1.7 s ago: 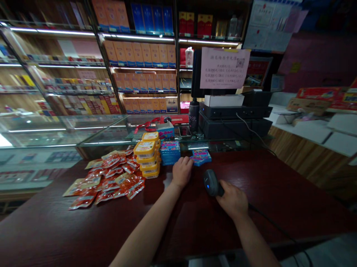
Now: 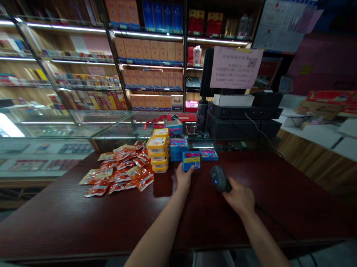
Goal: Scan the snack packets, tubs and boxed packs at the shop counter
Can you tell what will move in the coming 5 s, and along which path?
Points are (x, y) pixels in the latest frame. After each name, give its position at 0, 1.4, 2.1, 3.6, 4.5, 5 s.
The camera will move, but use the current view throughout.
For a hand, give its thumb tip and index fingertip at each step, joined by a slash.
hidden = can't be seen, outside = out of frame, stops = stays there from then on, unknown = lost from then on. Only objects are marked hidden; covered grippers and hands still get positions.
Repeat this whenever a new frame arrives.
blue and pink boxed pack: (191, 160) (179, 143) (178, 139) stops
blue and pink boxed pack: (209, 154) (209, 154) (210, 152) (190, 157) (190, 158) (193, 145)
left hand: (194, 165)/(190, 162) (191, 153)/(186, 139) (203, 161)/(205, 152) (195, 165)/(189, 161) (195, 165)/(190, 161) (193, 151)/(190, 147)

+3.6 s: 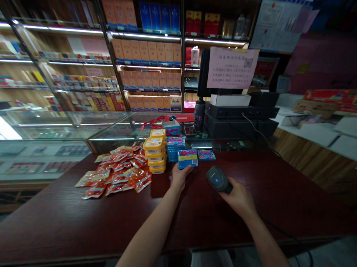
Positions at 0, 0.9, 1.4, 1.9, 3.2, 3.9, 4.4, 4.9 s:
blue and pink boxed pack: (187, 158) (187, 158) (189, 145) (183, 141) (177, 139) stops
blue and pink boxed pack: (206, 155) (206, 155) (206, 155) (206, 155) (206, 155) (201, 159) (194, 161) (186, 165)
left hand: (192, 165)/(186, 161) (192, 165)/(187, 161) (189, 151)/(187, 148) (181, 146)/(182, 145) (205, 165)/(209, 160) (208, 167)/(197, 158) (188, 159)/(190, 162) (188, 168)/(183, 163)

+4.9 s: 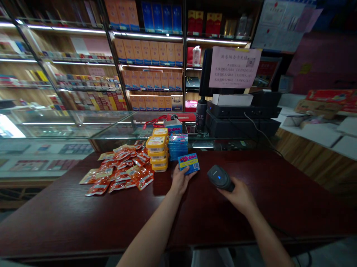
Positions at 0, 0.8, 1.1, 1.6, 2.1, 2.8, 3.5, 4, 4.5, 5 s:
handheld barcode scanner: (220, 178) (224, 183) (219, 176) (217, 178) (217, 178) (217, 178) (216, 179) (216, 178) (218, 179) (217, 185)
blue and pink boxed pack: (189, 163) (187, 163) (187, 162) (187, 140) (182, 136) (179, 137) (179, 137) (180, 136) (193, 156) (192, 159)
left hand: (190, 167)/(185, 161) (189, 167)/(184, 161) (189, 166)/(185, 162) (188, 144)/(183, 139) (188, 144)/(192, 139) (190, 149)/(190, 140) (188, 156)/(192, 148) (184, 141)/(186, 144) (189, 162)/(183, 162) (190, 166)/(184, 164)
right hand: (220, 186)/(221, 181) (221, 193)/(223, 192) (223, 185)/(225, 182) (223, 185)/(223, 178) (223, 186)/(222, 181) (222, 186)/(223, 181) (221, 187)/(222, 183) (222, 187)/(222, 182) (223, 187)/(222, 180) (222, 193)/(222, 185)

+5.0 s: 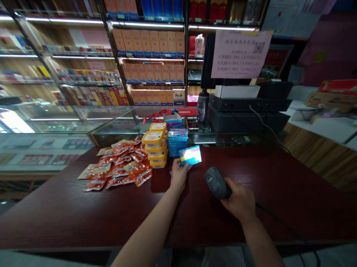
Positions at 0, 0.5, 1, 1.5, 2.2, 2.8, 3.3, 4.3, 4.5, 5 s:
handheld barcode scanner: (216, 183) (217, 181) (223, 176) (223, 176) (222, 175) (222, 176) (221, 176) (228, 178) (228, 179) (224, 184)
blue and pink boxed pack: (178, 133) (178, 133) (178, 133) (178, 133) (178, 133) (177, 132) (187, 138) (189, 155) stops
blue and pink boxed pack: (190, 156) (190, 155) (197, 167) (201, 163) (210, 149) stops
left hand: (189, 163)/(183, 161) (187, 161)/(183, 160) (201, 179)/(204, 172) (194, 170)/(196, 169) (203, 153)/(205, 152) (185, 142)/(189, 133) (183, 139)/(186, 138) (189, 161)/(184, 160) (188, 160)/(184, 159) (191, 161)/(183, 158)
right hand: (222, 191)/(222, 183) (223, 189)/(223, 183) (227, 185)/(229, 178) (228, 184)/(229, 177) (228, 184)/(228, 177) (227, 185)/(228, 178) (227, 185)/(227, 178) (223, 190)/(224, 185) (223, 190)/(224, 185) (230, 193)/(229, 185)

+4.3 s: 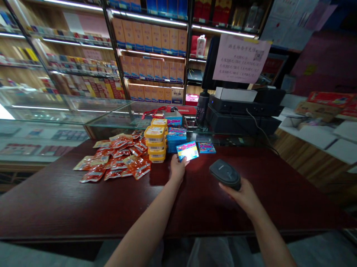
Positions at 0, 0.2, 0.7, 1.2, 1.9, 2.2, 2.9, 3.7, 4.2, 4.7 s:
handheld barcode scanner: (225, 174) (224, 174) (219, 180) (219, 181) (218, 181) (219, 180) (218, 182) (218, 181) (224, 174) (223, 175)
blue and pink boxed pack: (177, 131) (177, 131) (177, 131) (177, 131) (177, 131) (177, 131) (177, 132) (187, 148) (187, 150) (188, 151)
blue and pink boxed pack: (187, 151) (187, 151) (189, 152) (205, 143) (206, 143) stops
left hand: (187, 157)/(183, 156) (187, 156)/(182, 156) (190, 157)/(182, 154) (203, 149)/(205, 147) (200, 150)/(200, 148) (201, 148)/(202, 148) (186, 142)/(186, 133) (187, 155)/(182, 154) stops
right hand: (220, 184)/(220, 180) (219, 184)/(220, 180) (225, 187)/(224, 181) (226, 189)/(224, 180) (226, 189)/(223, 180) (226, 188)/(223, 180) (225, 189)/(223, 183) (225, 190)/(223, 182) (218, 183)/(219, 176) (220, 184)/(220, 178)

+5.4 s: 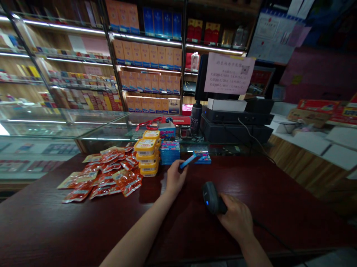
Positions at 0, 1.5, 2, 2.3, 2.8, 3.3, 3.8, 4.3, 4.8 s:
handheld barcode scanner: (212, 199) (212, 199) (212, 200) (211, 201) (211, 199) (219, 189) (221, 190) (212, 199) (212, 197)
blue and pink boxed pack: (191, 160) (202, 151) (202, 154) stops
blue and pink boxed pack: (170, 145) (170, 145) (170, 145) (172, 148) (184, 161) (180, 164) (181, 164) (183, 163) (196, 150)
left hand: (187, 167)/(186, 165) (196, 159)/(198, 157) (186, 156)/(185, 146) (179, 155)/(181, 153) (179, 165)/(176, 165) (180, 169)/(176, 167) (180, 170)/(176, 167) (182, 170)/(178, 166) (192, 157)/(195, 154)
right hand: (223, 207)/(217, 196) (221, 207)/(216, 197) (223, 208)/(216, 199) (222, 209)/(216, 199) (221, 209)/(216, 200) (215, 201)/(216, 195) (215, 201)/(218, 200) (223, 209)/(217, 198) (222, 206)/(217, 197)

